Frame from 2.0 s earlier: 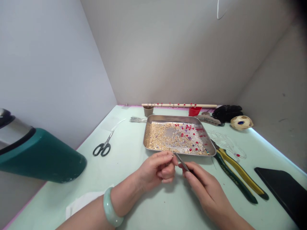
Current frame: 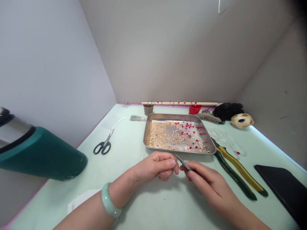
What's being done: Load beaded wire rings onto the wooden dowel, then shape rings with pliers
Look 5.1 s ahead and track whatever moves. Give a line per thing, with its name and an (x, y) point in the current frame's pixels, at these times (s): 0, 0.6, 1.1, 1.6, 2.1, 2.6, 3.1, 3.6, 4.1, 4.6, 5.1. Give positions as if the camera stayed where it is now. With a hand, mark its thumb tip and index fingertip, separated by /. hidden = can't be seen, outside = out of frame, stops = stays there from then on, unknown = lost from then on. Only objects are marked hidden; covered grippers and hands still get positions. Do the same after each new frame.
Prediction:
left hand: (178, 163)/(177, 174) (173, 155)/(174, 160) (172, 156)/(174, 158) (173, 157)/(175, 160) (176, 155)/(177, 165) (176, 154)/(178, 163) (176, 154)/(177, 164) (176, 155)/(177, 164) (175, 157)/(180, 163) stops
right hand: (189, 173)/(179, 169) (189, 167)/(182, 162) (186, 169)/(180, 162) (186, 170)/(180, 164) (187, 169)/(177, 164) (186, 169)/(178, 165) (186, 169)/(178, 166) (187, 170)/(182, 166) (188, 168)/(180, 167) (186, 167)/(181, 165) (187, 168)/(183, 168)

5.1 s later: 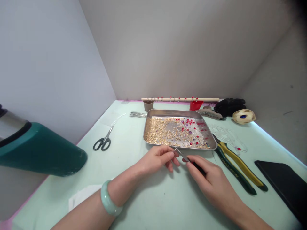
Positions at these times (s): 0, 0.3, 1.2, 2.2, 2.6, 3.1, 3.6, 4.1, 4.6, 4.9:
beaded wire ring: (175, 150) (175, 149) (173, 148) (173, 147) (174, 149) (175, 151) (173, 149) (173, 150) (170, 155) (174, 150)
left hand: (177, 153)/(179, 157) (177, 151)/(179, 159) (176, 151)/(178, 159) (175, 150)/(178, 160) (173, 149)/(180, 157) (174, 156)/(178, 156) (174, 151)/(177, 157) (174, 152)/(176, 159) (174, 146)/(178, 156) (177, 152)/(178, 158)

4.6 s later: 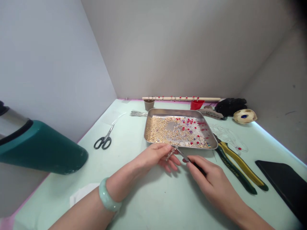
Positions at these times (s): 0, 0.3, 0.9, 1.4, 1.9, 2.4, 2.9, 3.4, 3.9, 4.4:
beaded wire ring: (171, 154) (175, 149) (173, 148) (173, 152) (175, 148) stops
left hand: (175, 145)/(179, 155) (178, 151)/(178, 157) (176, 152)/(177, 158) (175, 147)/(180, 155) (177, 152)/(178, 158) (176, 153)/(177, 158) (176, 149)/(181, 155) (176, 151)/(176, 156) stops
right hand: (188, 164)/(184, 165) (188, 163)/(181, 161) (187, 164)/(179, 162) (188, 163)/(182, 163) (188, 161)/(181, 160) (187, 164)/(179, 163) (188, 163)/(183, 165) (186, 163)/(178, 161) stops

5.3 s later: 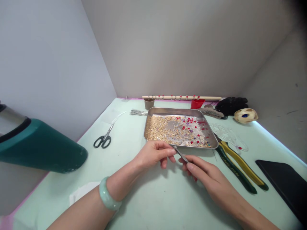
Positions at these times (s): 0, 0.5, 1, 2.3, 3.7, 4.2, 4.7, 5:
small black-handled pliers: (184, 158) (185, 158) (186, 159) (184, 158) (202, 146) (188, 156) (189, 156) (192, 155)
beaded wire ring: (173, 147) (172, 149) (175, 149) (174, 146) (188, 161) (165, 141) (175, 144) (178, 143)
left hand: (176, 151)/(175, 155) (172, 141)/(175, 158) (175, 151)/(172, 163) (177, 149)/(179, 158) (183, 169)/(179, 170) (173, 142)/(171, 142) (173, 144)/(175, 142) (174, 146)/(178, 142)
right hand: (187, 163)/(177, 160) (188, 163)/(183, 169) (187, 164)/(182, 164) (188, 163)/(177, 160) (203, 152)/(194, 148) (190, 163)/(183, 156) (191, 164)/(186, 158) (193, 161)/(188, 156)

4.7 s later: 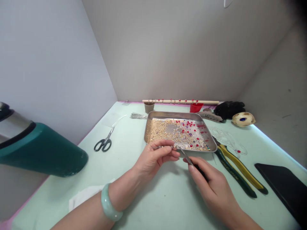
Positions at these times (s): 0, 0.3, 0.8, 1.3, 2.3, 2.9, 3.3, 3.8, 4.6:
left hand: (173, 147)/(175, 145) (174, 150)/(178, 145) (177, 152)/(178, 161) (175, 154)/(176, 162) (175, 149)/(180, 160) (176, 152)/(181, 159) (175, 150)/(178, 160) (175, 150)/(182, 162) (175, 153)/(180, 158)
right hand: (191, 167)/(185, 161) (193, 165)/(188, 159) (188, 169)/(181, 163) (187, 169)/(182, 167) (188, 165)/(180, 165) (189, 164)/(181, 165) (186, 165)/(178, 163) (187, 165)/(179, 165) (188, 164)/(180, 162)

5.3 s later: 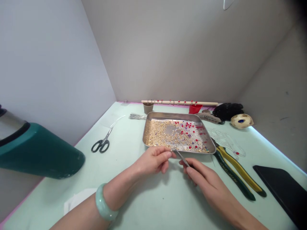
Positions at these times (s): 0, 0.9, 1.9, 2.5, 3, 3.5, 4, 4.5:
right hand: (186, 166)/(178, 162) (185, 169)/(177, 165) (186, 169)/(178, 168) (188, 168)/(180, 166) (186, 169)/(178, 165) (186, 171)/(180, 173) (187, 171)/(180, 173) (186, 171)/(180, 166)

